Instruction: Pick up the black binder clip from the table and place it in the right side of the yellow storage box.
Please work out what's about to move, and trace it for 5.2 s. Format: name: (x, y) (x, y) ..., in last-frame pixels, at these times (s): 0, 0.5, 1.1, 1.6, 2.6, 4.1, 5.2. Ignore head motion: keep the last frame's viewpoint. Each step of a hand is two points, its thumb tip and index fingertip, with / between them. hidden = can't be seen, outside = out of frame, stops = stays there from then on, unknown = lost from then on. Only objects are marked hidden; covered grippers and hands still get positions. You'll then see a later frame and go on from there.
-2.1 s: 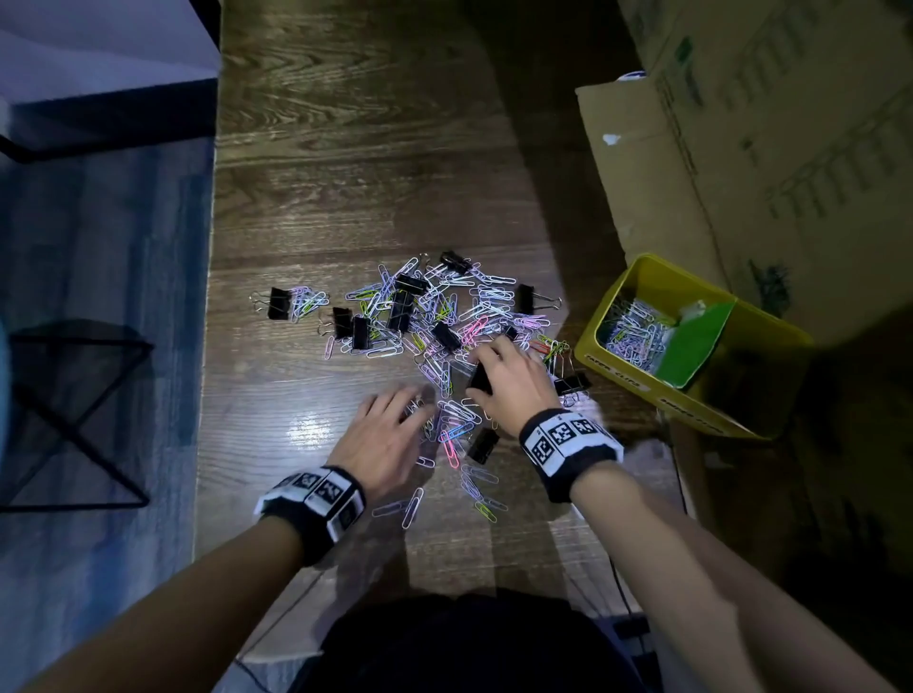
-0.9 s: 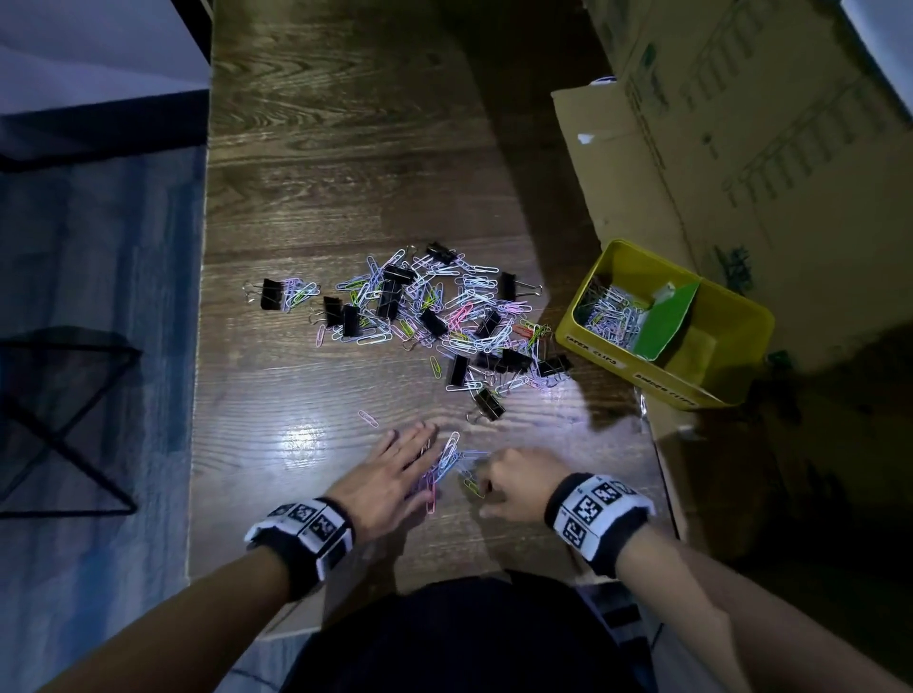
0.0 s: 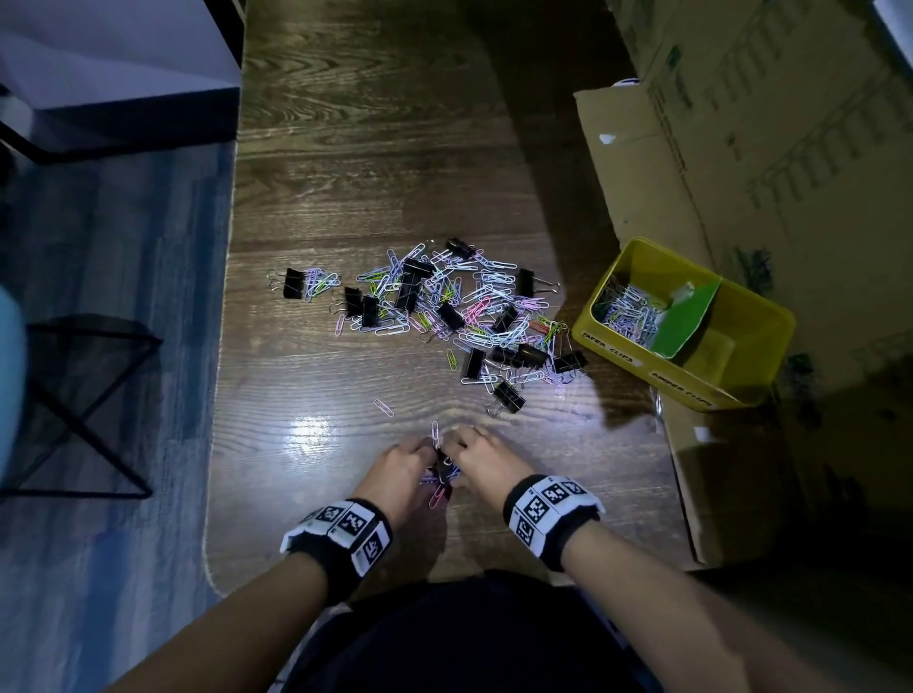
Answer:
bunch of colored paper clips: (438, 464) (444, 453) (484, 381) (693, 270) hidden hidden hidden
left hand: (432, 484)/(437, 458) (425, 460)/(429, 449) (477, 380)/(481, 372) (664, 294)/(655, 293) (432, 482)/(413, 442) (454, 468)/(461, 403) (442, 477)/(436, 464)
right hand: (464, 474)/(445, 442) (495, 453)/(472, 436) (529, 405)/(524, 398) (692, 283)/(707, 271) (504, 466)/(512, 429) (464, 478)/(466, 425) (493, 454)/(475, 440)

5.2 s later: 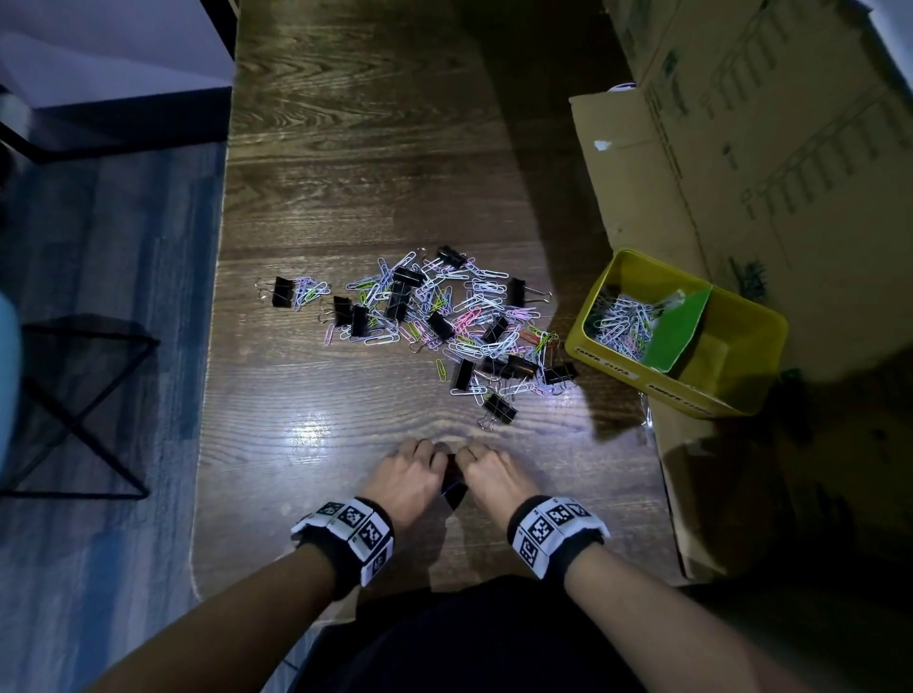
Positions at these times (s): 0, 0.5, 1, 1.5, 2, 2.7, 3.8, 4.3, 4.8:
bunch of colored paper clips: (451, 464) (447, 466) (500, 312) (625, 308) hidden hidden hidden hidden hidden
few pink and blue paper clips: hidden hidden (454, 475) (454, 475) (454, 475) (440, 484) (454, 489) (473, 472) (648, 290)
left hand: (430, 490)/(424, 475) (434, 452)/(429, 428) (511, 326)/(518, 321) (624, 308)/(630, 308) (499, 350)/(510, 350) (403, 507)/(421, 492) (443, 476)/(446, 462) (441, 528)/(445, 497) (626, 304)/(624, 301)
right hand: (481, 466)/(463, 452) (469, 469)/(468, 470) (576, 382)/(583, 376) (649, 310)/(651, 309) (612, 304)/(613, 287) (456, 529)/(456, 505) (471, 493)/(468, 483) (484, 477)/(479, 479) (656, 305)/(658, 297)

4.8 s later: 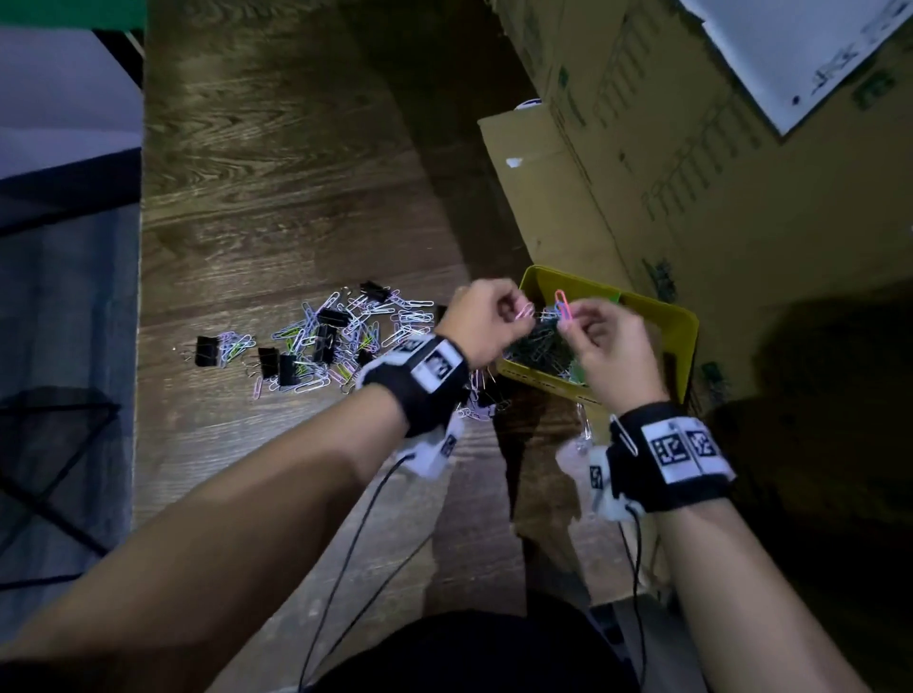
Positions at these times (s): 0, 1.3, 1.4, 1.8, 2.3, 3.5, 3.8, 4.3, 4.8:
black binder clip: (436, 440) (436, 440) (436, 440) (436, 440) (436, 440) (542, 431) stops
black binder clip: (494, 395) (494, 395) (494, 395) (488, 401) (535, 407) hidden hidden (569, 411) (569, 411)
pair of black binder clips: hidden (423, 407) (409, 408) (364, 433) (331, 480) (340, 473) stops
black binder clip: (442, 318) (442, 318) (442, 318) (442, 318) (442, 318) (442, 318) (442, 318) (452, 307) (423, 267)
black binder clip: (425, 360) (425, 360) (425, 360) (425, 360) (425, 360) (399, 354) (363, 356) hidden hidden
left hand: (531, 323)/(527, 321) (406, 407)/(428, 387) (394, 409)/(413, 387) (351, 431)/(378, 414) (333, 508)/(357, 477) (394, 366)/(411, 346) (352, 364)/(375, 346) (448, 328)/(461, 308) (447, 357)/(459, 324)
right hand: (557, 322)/(557, 314) (499, 350)/(488, 325) (492, 359)/(487, 333) (494, 415)/(483, 390) (550, 403)/(541, 397) (535, 438)/(522, 425) (538, 446)/(534, 433) (468, 432)/(454, 398) (467, 443)/(454, 394)

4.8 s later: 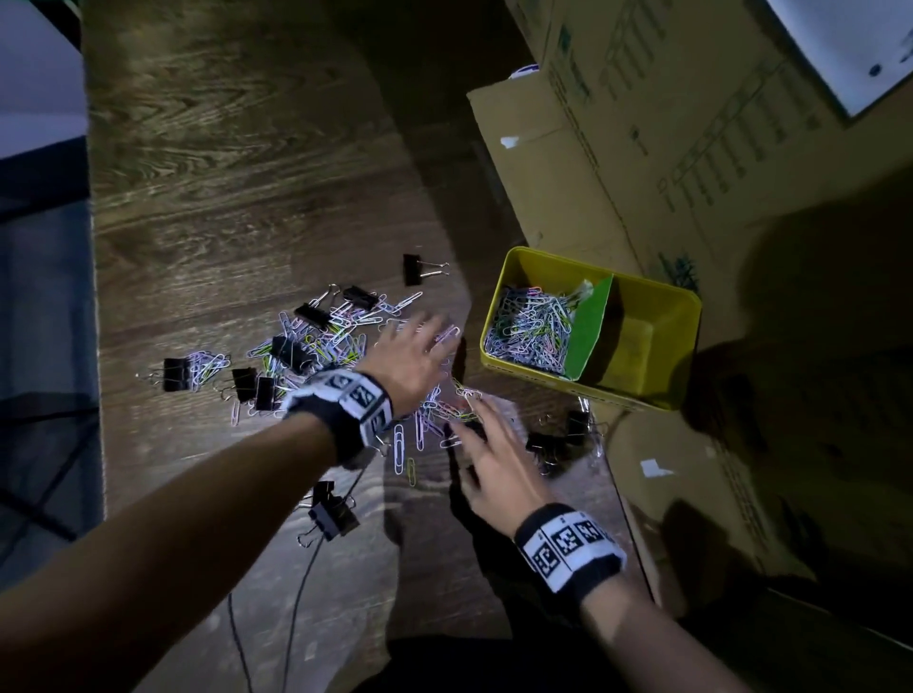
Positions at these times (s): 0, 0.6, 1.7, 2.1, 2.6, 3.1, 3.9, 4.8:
bunch of colored paper clips: (439, 393) (457, 440) (414, 418) (531, 296) (540, 310) hidden hidden hidden
bunch of colored paper clips: hidden hidden hidden (452, 461) (452, 461) (455, 480) (455, 489) (437, 442)
left hand: (443, 372)/(455, 333) (449, 456)/(452, 392) (399, 419)/(404, 405) (510, 287)/(512, 271) (466, 341)/(480, 337) (438, 516)/(466, 467) (444, 504)/(446, 451) (410, 450)/(427, 430)
right hand: (468, 468)/(452, 414) (465, 479)/(487, 406) (497, 423)/(500, 405) (577, 335)/(589, 302) (531, 316)/(537, 282) (480, 516)/(477, 471) (458, 512)/(471, 437) (483, 458)/(488, 439)

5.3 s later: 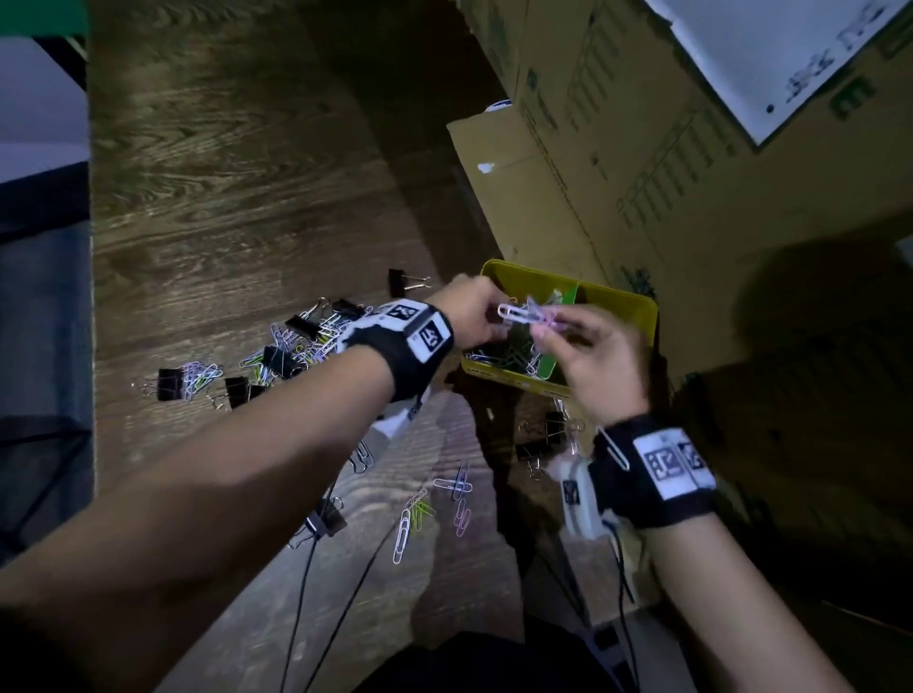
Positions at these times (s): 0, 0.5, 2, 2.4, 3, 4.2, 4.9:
black binder clip: (281, 361) (281, 361) (281, 361) (281, 361) hidden (284, 362) (234, 391)
black binder clip: (319, 408) (319, 408) (319, 408) (319, 408) hidden hidden (271, 400)
black binder clip: (313, 385) (313, 385) (313, 385) (313, 385) hidden (313, 378) (361, 394)
bunch of colored paper clips: (525, 313) (506, 323) hidden hidden hidden hidden hidden
few white and green paper clips: (431, 512) (431, 512) (441, 510) (427, 494) (464, 348) hidden hidden
left hand: (510, 327)/(512, 317) (423, 452)/(438, 453) (411, 534)/(414, 528) (412, 505)/(422, 483) (459, 340)/(471, 325) (298, 362)/(289, 356) (252, 394)/(246, 388)
right hand: (532, 331)/(537, 307) (504, 331)/(508, 300) (483, 514)/(467, 496) (473, 514)/(474, 513) (514, 400)/(512, 391) (309, 415)/(319, 395) (366, 403)/(359, 393)

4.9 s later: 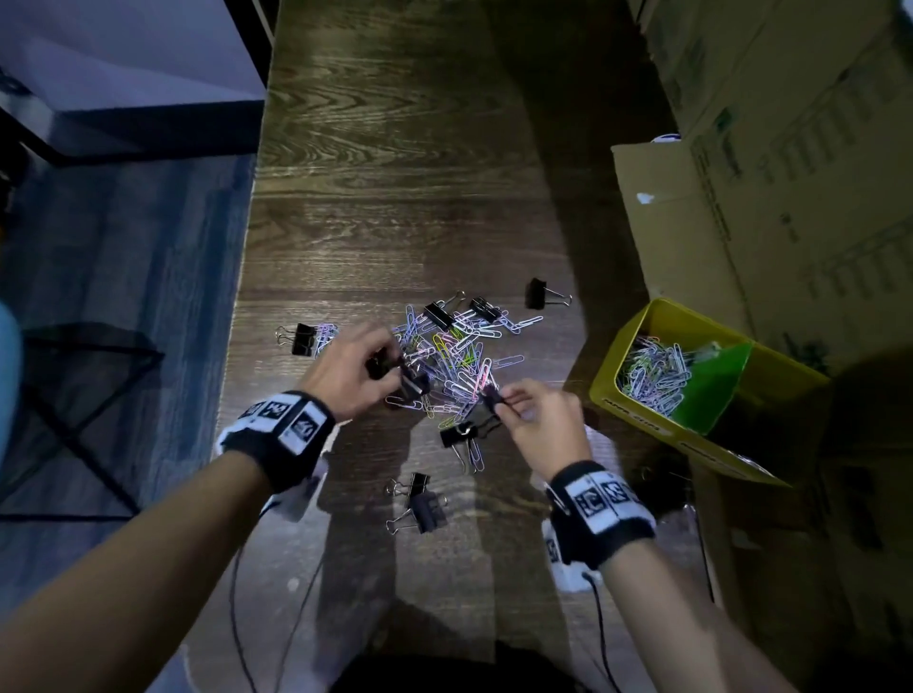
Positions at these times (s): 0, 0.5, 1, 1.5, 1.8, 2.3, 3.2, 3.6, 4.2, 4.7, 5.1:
black binder clip: (458, 434) (458, 434) (460, 437) (419, 470) (419, 470) (419, 470) (419, 470) (419, 470) (419, 470) hidden hidden
black binder clip: (485, 310) (485, 310) (485, 310) (485, 310) (483, 310) (569, 289) stops
black binder clip: (438, 316) (438, 316) (438, 316) (441, 316) (443, 320) (390, 270) stops
black binder clip: (382, 366) (374, 425) (364, 432) stops
black binder clip: (411, 383) (369, 462) (369, 462) (369, 462) (369, 462) (369, 462) hidden hidden hidden hidden hidden
black binder clip: (492, 399) (558, 426) (559, 424) (559, 424) (559, 424) (559, 424) (559, 424) (559, 424) (559, 424) hidden hidden
bunch of colored paper clips: (454, 366) (454, 366) (454, 366) (454, 366) (454, 366) (472, 358) (490, 412) (482, 404) (488, 331) (776, 335) (743, 343)
left hand: (400, 374)/(393, 366) (360, 443)/(374, 408) (455, 452)/(474, 417) (452, 328)/(450, 304) (448, 324)/(445, 306) (464, 310)/(473, 287) (476, 433)/(481, 381) (464, 424)/(464, 386) (459, 352)/(458, 331) (689, 348)/(687, 329) (658, 358)/(670, 348)
right hand: (500, 409)/(497, 398) (582, 453)/(579, 439) (561, 514)/(534, 500) (491, 361)/(477, 335) (474, 346)/(478, 311) (508, 345)/(514, 291) (486, 433)/(502, 382) (505, 417)/(501, 403) (559, 393)/(567, 364) (749, 362)/(783, 326) (699, 351)/(707, 326)

